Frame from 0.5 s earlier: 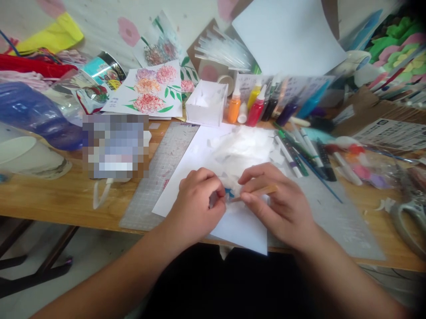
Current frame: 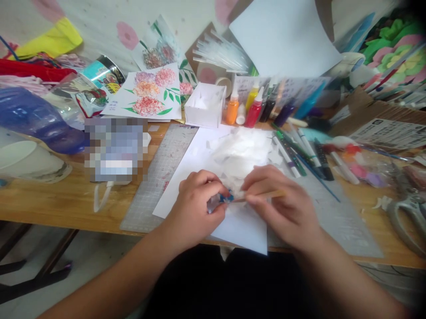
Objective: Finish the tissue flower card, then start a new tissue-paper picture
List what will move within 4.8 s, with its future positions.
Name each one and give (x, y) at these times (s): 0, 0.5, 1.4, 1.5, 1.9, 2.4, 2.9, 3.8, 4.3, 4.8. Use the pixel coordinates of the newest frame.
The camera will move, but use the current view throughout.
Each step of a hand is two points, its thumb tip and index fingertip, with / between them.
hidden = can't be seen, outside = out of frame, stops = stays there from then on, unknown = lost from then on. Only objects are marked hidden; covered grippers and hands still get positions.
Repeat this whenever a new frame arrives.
thin wooden stick: (261, 196) (301, 176) (266, 208) (264, 211) (271, 199) (259, 205) (258, 212) (309, 181) (297, 180) (265, 210)
thin white tissue sheet: (235, 184) (255, 180) (238, 190) (237, 193) (241, 190) (237, 191) (236, 191) (253, 182) (251, 182) (238, 190)
left hand: (221, 202)/(229, 200) (213, 204)/(228, 213) (222, 199)/(227, 208) (227, 196)/(226, 204) (224, 195)/(224, 201) (224, 197)/(225, 201) (224, 206)/(230, 196) (212, 206)/(231, 214) (218, 203)/(235, 205) (219, 206)/(231, 210)
right hand: (250, 194)/(247, 203) (293, 175)/(297, 188) (255, 211)/(248, 212) (252, 213)/(245, 214) (264, 201)/(259, 205) (245, 206)/(243, 206) (244, 213)/(239, 210) (294, 179)/(291, 181) (286, 177)/(279, 180) (252, 211)/(246, 212)

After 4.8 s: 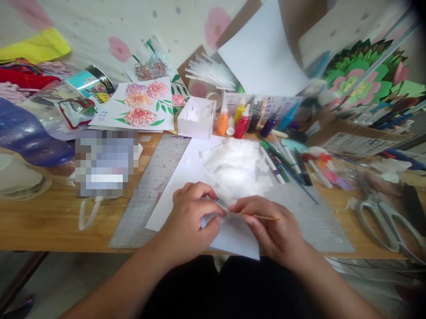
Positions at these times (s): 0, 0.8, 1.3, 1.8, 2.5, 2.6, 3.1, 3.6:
thin wooden stick: (256, 216) (257, 204) (250, 211) (293, 185) (302, 189) (282, 201) (260, 209) (253, 200)
thin white tissue sheet: (231, 198) (233, 196) (231, 198) (246, 188) (245, 190) (236, 195) (229, 197) (231, 196)
left hand: (214, 215)/(225, 218) (218, 204)/(221, 209) (212, 205)/(218, 209) (217, 212)/(230, 213) (214, 215)/(229, 218) (214, 215)/(229, 218) (217, 209)/(223, 214) (216, 205)/(223, 207)
right hand: (245, 218)/(240, 219) (249, 204)/(245, 206) (239, 210)/(236, 212) (286, 181)/(282, 184) (288, 187)/(279, 187) (270, 200)/(264, 200) (254, 209)/(249, 212) (246, 201)/(242, 204)

